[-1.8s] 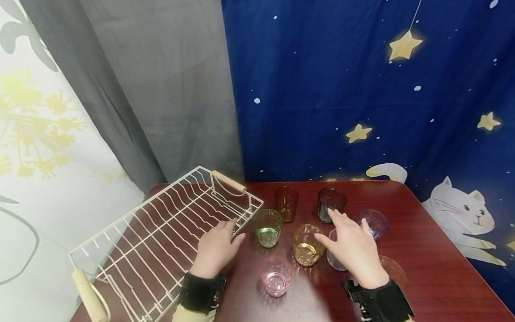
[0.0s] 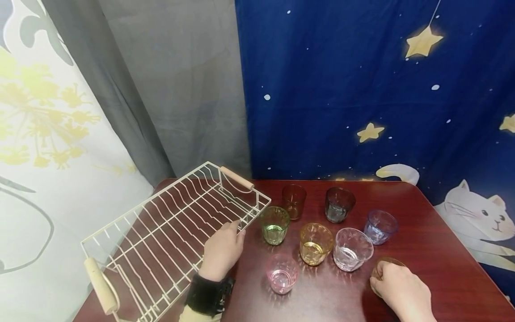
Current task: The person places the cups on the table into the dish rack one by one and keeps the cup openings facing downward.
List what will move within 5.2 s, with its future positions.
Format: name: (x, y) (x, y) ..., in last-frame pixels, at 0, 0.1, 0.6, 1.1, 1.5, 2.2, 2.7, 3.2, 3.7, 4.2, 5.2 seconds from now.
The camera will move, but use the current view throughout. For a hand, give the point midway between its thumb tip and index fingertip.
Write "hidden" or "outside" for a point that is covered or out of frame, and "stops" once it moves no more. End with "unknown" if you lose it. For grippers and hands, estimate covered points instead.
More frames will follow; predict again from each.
pale yellow glass cup: (388, 274) (387, 273) (391, 265) (386, 239) (354, 224) (319, 217) (296, 220) (296, 224) (293, 225) (288, 228) (253, 216)
left hand: (246, 227) (246, 227) (245, 226) (244, 225) (248, 223) (281, 223) (286, 219) (286, 218) (283, 218) (278, 216) (243, 202)
right hand: (383, 282) (383, 283) (389, 271) (386, 250) (356, 234) (320, 225) (300, 232) (299, 234) (297, 234) (293, 243) (275, 286)

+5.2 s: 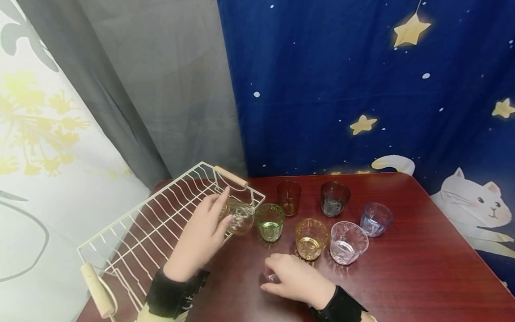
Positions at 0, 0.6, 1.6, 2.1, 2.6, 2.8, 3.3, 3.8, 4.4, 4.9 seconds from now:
pale yellow glass cup: (237, 216) (202, 212) (158, 233) (134, 244) (126, 248) stops
pink glass cup: (272, 274) (272, 274) hidden hidden hidden hidden hidden hidden (278, 259) (278, 243)
left hand: (234, 201) (203, 198) (161, 222) (138, 236) (128, 243) (126, 243) (129, 240) (130, 237) (136, 224) (172, 219)
right hand: (270, 283) (273, 283) (274, 284) (274, 283) (274, 283) (274, 283) (273, 282) (274, 283) (274, 273) (276, 256)

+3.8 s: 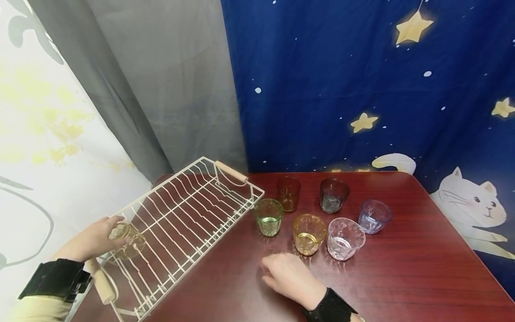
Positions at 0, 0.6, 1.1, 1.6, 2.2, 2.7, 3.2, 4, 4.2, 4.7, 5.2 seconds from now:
pink glass cup: hidden (275, 254) (276, 238) (274, 227) (275, 224) (280, 219) (275, 220) (276, 221) (275, 221) (271, 222) (266, 220)
left hand: (131, 229) (137, 216) (172, 213) (209, 212) (243, 208) (265, 216) (274, 217) (272, 215) (270, 215) (264, 212) (261, 210)
right hand: (271, 277) (272, 268) (274, 250) (276, 239) (282, 232) (289, 228) (285, 232) (285, 233) (284, 235) (279, 236) (279, 235)

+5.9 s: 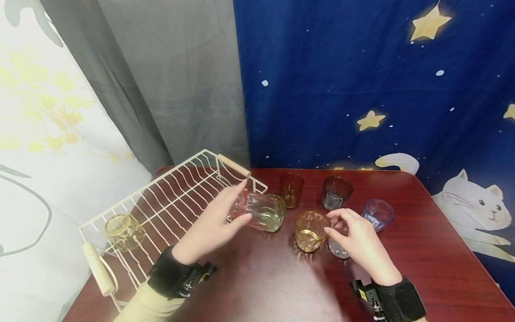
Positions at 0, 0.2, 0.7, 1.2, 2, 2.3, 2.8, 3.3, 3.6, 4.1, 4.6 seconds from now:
pink glass cup: (257, 210) (251, 208) (234, 204) (216, 201) (180, 199) (170, 201) (156, 209) (156, 211) (155, 211) (156, 211) (152, 212)
clear glass cup: (340, 240) (340, 240) (340, 240) (340, 240) (340, 240) (340, 240) (340, 240) (340, 240) (340, 240) (347, 234) (349, 232)
left hand: (253, 198) (249, 197) (234, 194) (219, 192) (184, 191) (174, 193) (160, 203) (160, 206) (159, 206) (163, 206) (167, 193)
right hand: (329, 224) (335, 227) (337, 236) (337, 242) (338, 244) (338, 243) (337, 244) (338, 244) (338, 244) (338, 244) (343, 239)

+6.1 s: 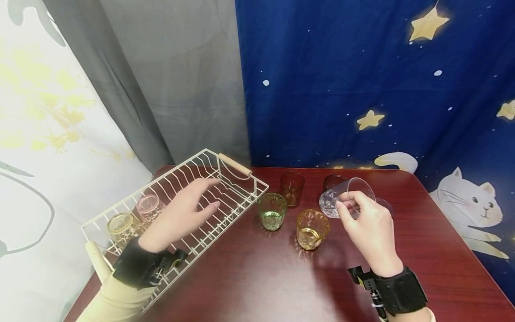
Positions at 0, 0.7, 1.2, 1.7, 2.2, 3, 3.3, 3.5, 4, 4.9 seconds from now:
clear glass cup: (345, 198) (314, 200) (298, 206) (287, 211) (285, 211) (283, 209) (278, 208) (272, 205) (259, 200) (218, 189)
left hand: (223, 192) (248, 200) (263, 202) (280, 203) (280, 203) (277, 199) (273, 197) (269, 194) (256, 188) (218, 178)
right hand: (345, 201) (318, 206) (306, 213) (299, 217) (298, 218) (298, 218) (295, 218) (293, 220) (299, 224) (302, 229)

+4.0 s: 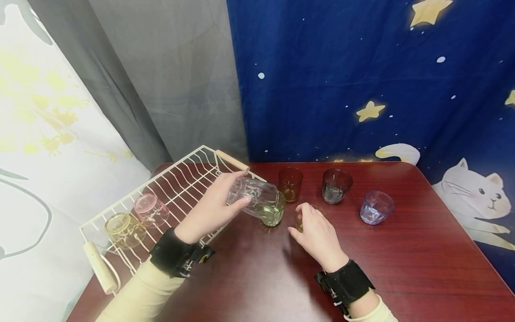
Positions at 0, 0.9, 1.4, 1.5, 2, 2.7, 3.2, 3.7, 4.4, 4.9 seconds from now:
clear glass cup: (255, 198) (214, 187) (196, 189) (192, 190) (186, 193) (180, 195) stops
amber glass cup: (301, 222) (301, 222) (301, 222) (301, 222) (301, 222) (301, 222) (301, 222) (314, 215) (315, 213) (309, 206)
left hand: (252, 185) (213, 176) (195, 178) (192, 180) (187, 183) (182, 184) (185, 181) (184, 180) (192, 172) (210, 173)
right hand: (298, 221) (301, 226) (302, 226) (302, 227) (302, 227) (301, 226) (301, 227) (305, 227) (312, 216) (314, 206)

